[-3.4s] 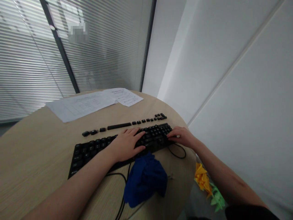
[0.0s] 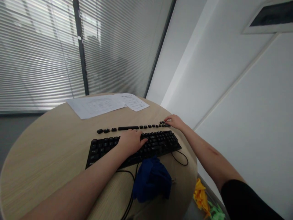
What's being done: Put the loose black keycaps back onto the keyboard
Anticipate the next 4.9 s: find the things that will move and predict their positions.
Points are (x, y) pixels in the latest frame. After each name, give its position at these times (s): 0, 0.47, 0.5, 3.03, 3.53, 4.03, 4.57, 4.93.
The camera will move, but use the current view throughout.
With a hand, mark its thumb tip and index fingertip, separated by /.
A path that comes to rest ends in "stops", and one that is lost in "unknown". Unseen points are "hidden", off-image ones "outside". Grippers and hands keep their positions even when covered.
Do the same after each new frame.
left hand: (147, 138)/(141, 135) (147, 137)/(140, 137) (147, 137)/(140, 137) (139, 152)/(136, 140) (137, 154)/(135, 142) (135, 148)/(136, 139) (133, 141)/(135, 134) (133, 140)/(134, 133)

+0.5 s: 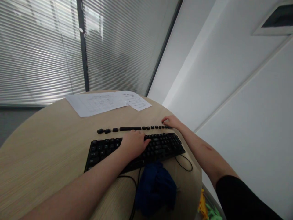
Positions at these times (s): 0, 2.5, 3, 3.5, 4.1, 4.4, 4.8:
small black keycap: (168, 123) (168, 123) (168, 123) (168, 123) (168, 123) (166, 122) (184, 137)
left hand: (150, 139)/(143, 139) (142, 155)/(138, 142) (140, 157)/(138, 144) (137, 151)/(139, 141) (136, 143)/(138, 135) stops

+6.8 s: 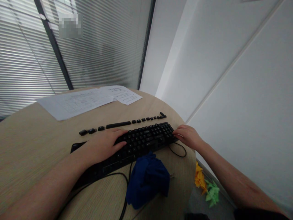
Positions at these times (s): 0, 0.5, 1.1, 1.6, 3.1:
small black keycap: (162, 114) (162, 114) (160, 113) (179, 125) (177, 136)
right hand: (175, 134)/(173, 134) (173, 124)/(172, 124) (160, 114)/(163, 113) (179, 125)/(181, 126) (178, 138)/(175, 135)

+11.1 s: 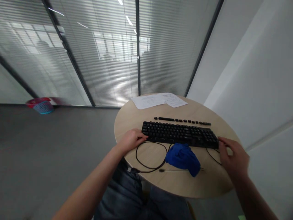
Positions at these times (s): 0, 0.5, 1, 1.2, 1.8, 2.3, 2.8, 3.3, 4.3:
small black keycap: (156, 118) (156, 118) (156, 116) (156, 128) (152, 137) stops
left hand: (146, 138)/(149, 139) (143, 132)/(144, 132) (141, 129)/(140, 134) (141, 130)/(141, 134) (141, 130)/(142, 133) (141, 130)/(142, 133) (141, 130)/(142, 133) (141, 131)/(142, 134) (142, 132)/(144, 134)
right hand: (220, 142)/(218, 138) (158, 116)/(157, 116) (157, 117)/(156, 116) (156, 127)/(156, 126) (152, 139)/(151, 137) (152, 138)/(152, 139) (152, 138)/(152, 140) (152, 138)/(152, 138) (158, 129)/(155, 128)

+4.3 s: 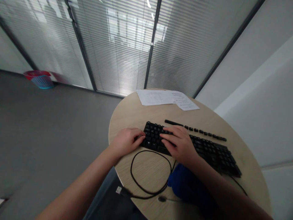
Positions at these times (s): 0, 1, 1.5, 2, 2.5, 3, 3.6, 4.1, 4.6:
long black space bar keycap: (174, 123) (167, 149) (169, 149) (170, 149) (169, 149) (169, 150) (169, 149) (169, 149) (173, 149)
left hand: (144, 137)/(145, 138) (147, 138)/(148, 139) (163, 150)/(165, 148) (161, 147)/(164, 148) (161, 147)/(164, 147) (161, 149)/(164, 149) (162, 148)/(163, 148) (162, 148)/(163, 149) (164, 148)/(165, 146)
right hand: (165, 138)/(162, 135) (185, 155)/(182, 152) (179, 153)/(175, 152) (180, 153)/(175, 151) (180, 153)/(175, 151) (180, 154)/(175, 152) (178, 153)/(175, 153) (181, 155)/(175, 153) (187, 154)/(181, 151)

